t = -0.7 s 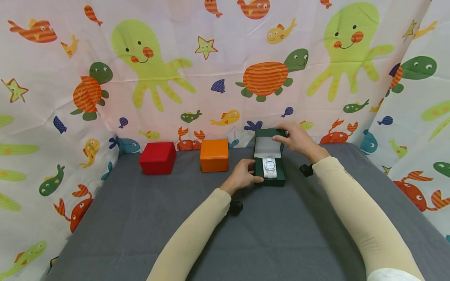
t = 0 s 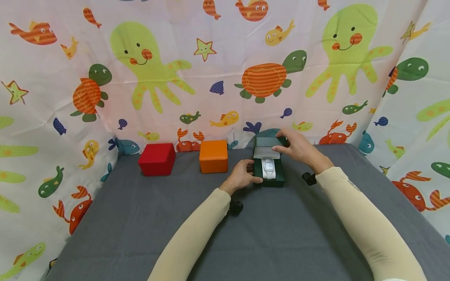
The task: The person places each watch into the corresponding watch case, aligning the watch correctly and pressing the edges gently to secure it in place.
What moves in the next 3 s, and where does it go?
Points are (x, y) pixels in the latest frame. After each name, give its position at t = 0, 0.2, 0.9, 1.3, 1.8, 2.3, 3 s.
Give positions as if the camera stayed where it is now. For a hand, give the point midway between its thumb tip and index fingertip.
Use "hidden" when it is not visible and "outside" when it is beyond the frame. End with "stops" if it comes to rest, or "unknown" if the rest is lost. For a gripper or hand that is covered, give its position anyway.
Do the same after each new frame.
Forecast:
left hand: (259, 170) (259, 170) (260, 171) (259, 172) (259, 172) (258, 168) (257, 157)
right hand: (275, 143) (275, 150) (275, 170) (275, 174) (276, 172) (282, 169) (280, 155)

